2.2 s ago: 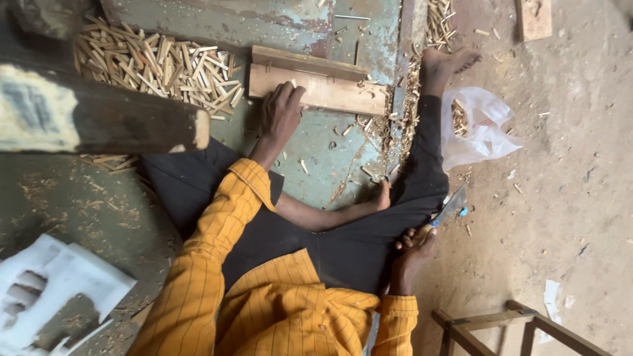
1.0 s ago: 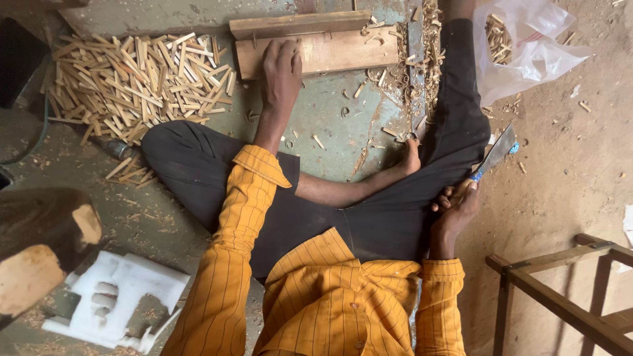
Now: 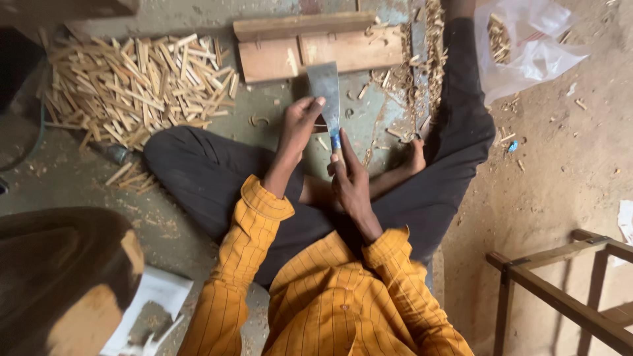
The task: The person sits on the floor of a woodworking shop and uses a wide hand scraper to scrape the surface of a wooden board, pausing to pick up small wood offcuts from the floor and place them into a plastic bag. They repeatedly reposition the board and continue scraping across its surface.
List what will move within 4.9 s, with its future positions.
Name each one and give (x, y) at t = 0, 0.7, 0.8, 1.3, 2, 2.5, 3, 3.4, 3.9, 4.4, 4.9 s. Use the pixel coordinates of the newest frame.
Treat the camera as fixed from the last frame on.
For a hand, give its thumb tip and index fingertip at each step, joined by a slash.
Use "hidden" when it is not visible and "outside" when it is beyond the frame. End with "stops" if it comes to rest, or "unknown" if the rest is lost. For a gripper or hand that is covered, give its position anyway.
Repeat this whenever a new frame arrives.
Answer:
wide metal hand scraper: (329, 111) (325, 106) (324, 105) (313, 79) (381, 135) (358, 123) (319, 104) (314, 89) (358, 103) (473, 177) (465, 170)
small wooden stick: (301, 50) (301, 50) (301, 50) (301, 50) (297, 47) (296, 49) (297, 52) (297, 52) (297, 52) (218, 67) hidden
left hand: (321, 98)/(327, 102) (324, 107)/(334, 122) (325, 106)/(334, 122) (313, 79)/(321, 97) (300, 52)/(295, 45) (289, 46)/(286, 47) (319, 113)/(328, 127) (312, 96)/(317, 116) (300, 78)/(296, 80) (219, 62)/(217, 51) (328, 65)/(326, 55)
right hand: (334, 158)/(344, 129) (330, 150)/(340, 123) (329, 148)/(340, 123) (316, 126)/(330, 99) (376, 180)/(385, 153) (358, 166)/(368, 139) (327, 149)/(336, 122) (319, 134)/(328, 112) (358, 153)/(364, 125) (450, 218)/(468, 196) (448, 210)/(454, 191)

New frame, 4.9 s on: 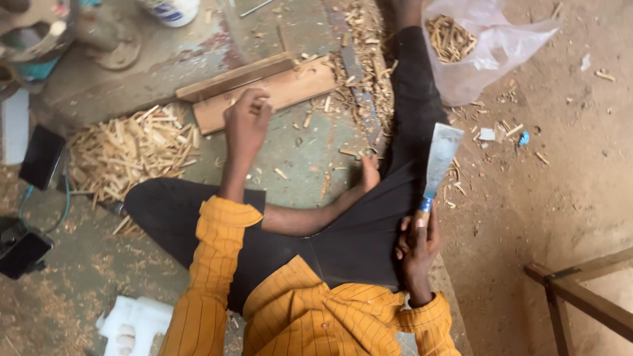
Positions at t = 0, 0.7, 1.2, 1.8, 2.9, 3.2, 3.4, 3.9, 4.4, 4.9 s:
wide metal hand scraper: (435, 176) (428, 180) (434, 164) (441, 161) (284, 141) (284, 140) (282, 131) (300, 135) (332, 150) (318, 150)
small wooden stick: hidden hidden (242, 110) (252, 96) stops
left hand: (268, 104)/(265, 96) (257, 22)/(256, 13) (251, 113)/(245, 104) (262, 114)/(248, 102) (288, 152)/(299, 165) (289, 148)/(301, 163) (286, 135)/(301, 152) (267, 125)/(271, 127) (263, 93)/(254, 97) (260, 93)/(252, 99)
right hand: (421, 221)/(431, 200) (420, 224)/(424, 204) (426, 213)/(433, 192) (435, 209)/(439, 189) (294, 185)/(301, 158) (291, 182)/(299, 158) (285, 169)/(292, 146) (311, 175)/(315, 153) (337, 193)/(344, 168) (326, 191)/(331, 165)

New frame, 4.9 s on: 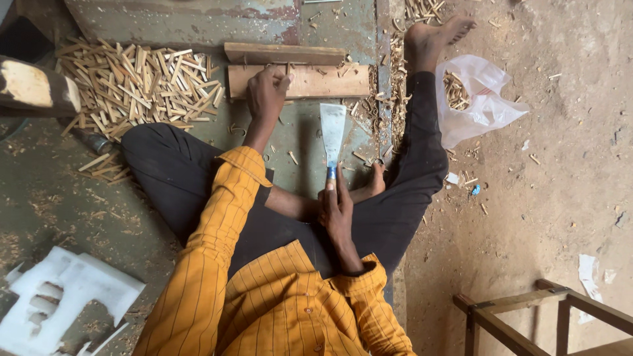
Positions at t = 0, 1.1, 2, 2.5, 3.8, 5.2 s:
wide metal hand scraper: (332, 146) (334, 142) (380, 244) (388, 251) (417, 209) (420, 208)
handful of wooden sticks: hidden hidden hidden (435, 120) (456, 32) (337, 19)
left hand: (291, 78)/(281, 80) (230, 115)/(228, 114) (439, 114)/(452, 108) (421, 134)/(439, 135) (449, 43)/(447, 29) outside
right hand: (331, 186)/(338, 164) (325, 185)/(326, 169) (366, 267)/(362, 258) (375, 271)/(367, 262) (398, 236)/(396, 223) (400, 237)/(397, 224)

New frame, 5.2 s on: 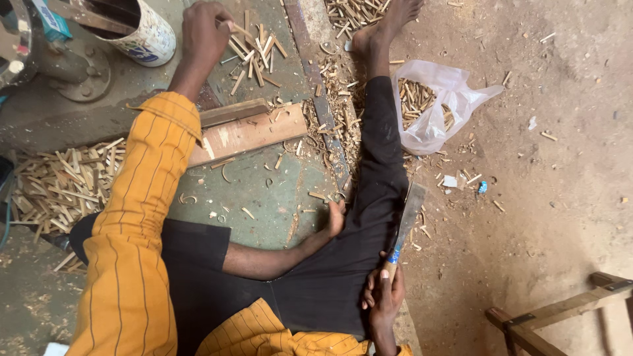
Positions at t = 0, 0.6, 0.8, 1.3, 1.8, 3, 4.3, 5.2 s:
wide metal hand scraper: (403, 232) (418, 227) (418, 228) (415, 227) (415, 228) (259, 175) (308, 199) (255, 176)
small wooden stick: (230, 26) (213, 125) (218, 150) (232, 129) (233, 130) (233, 130) (226, 131) (218, 136)
left hand: (231, 19)/(231, 15) (213, 146)/(206, 135) (225, 155)/(222, 149) (242, 148)/(236, 141) (238, 152)/(224, 140) (262, 178)/(276, 187) (238, 129)/(229, 124) (251, 178)/(268, 189)
right hand: (385, 270)/(383, 254) (409, 261)/(399, 256) (405, 269)/(400, 251) (402, 265)/(397, 259) (397, 265)/(396, 261) (255, 217)/(266, 190) (308, 239)/(318, 212) (257, 218)/(269, 192)

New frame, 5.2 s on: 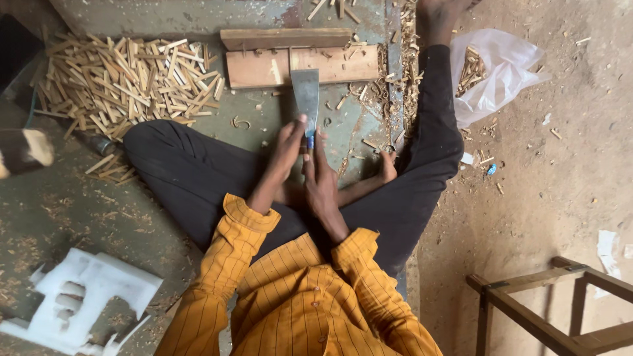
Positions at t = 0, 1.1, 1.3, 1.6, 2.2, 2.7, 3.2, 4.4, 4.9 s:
wide metal hand scraper: (308, 114) (312, 111) (332, 136) (411, 177) (431, 193) (429, 196) (427, 191) (448, 168) (451, 170)
small wooden stick: (290, 59) (290, 59) (290, 59) (277, 66) hidden hidden hidden hidden hidden
small wooden stick: hidden hidden hidden hidden hidden hidden hidden (221, 92) (287, 63)
left hand: (302, 116)/(313, 131) (308, 106)/(316, 123) (297, 81)/(289, 81) (271, 62)/(265, 64) (215, 66)/(206, 65) outside unknown
right hand: (307, 156)/(321, 133) (309, 153)/(324, 129) (330, 176)/(343, 153) (397, 219)/(413, 199) (411, 228)/(423, 213) (411, 234)/(418, 215) (416, 231)/(417, 213) (419, 194)/(422, 186) (421, 198)/(428, 191)

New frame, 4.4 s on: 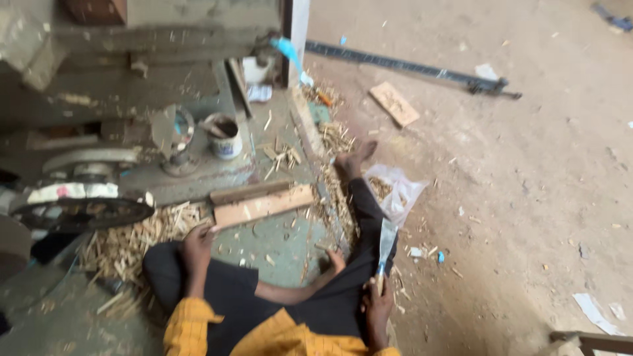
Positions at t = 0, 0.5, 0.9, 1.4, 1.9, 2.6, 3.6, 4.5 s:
wide metal hand scraper: (385, 252) (387, 253) (388, 253) (388, 247) (369, 250) (325, 267) (335, 278) (341, 281)
small wooden stick: (210, 230) (254, 205) stops
left hand: (216, 224)/(212, 222) (258, 205)/(255, 203) (255, 218)/(250, 206) (254, 217)/(248, 208) (245, 207)/(252, 195) (230, 217)/(226, 207) (242, 213)/(246, 202) (252, 238)/(246, 241)
right hand: (372, 278)/(373, 273) (375, 282)/(380, 276) (376, 282)/(381, 275) (377, 279)/(382, 272) (361, 293)/(370, 272) (327, 311)/(334, 286) (335, 317)/(342, 293) (337, 320)/(346, 296)

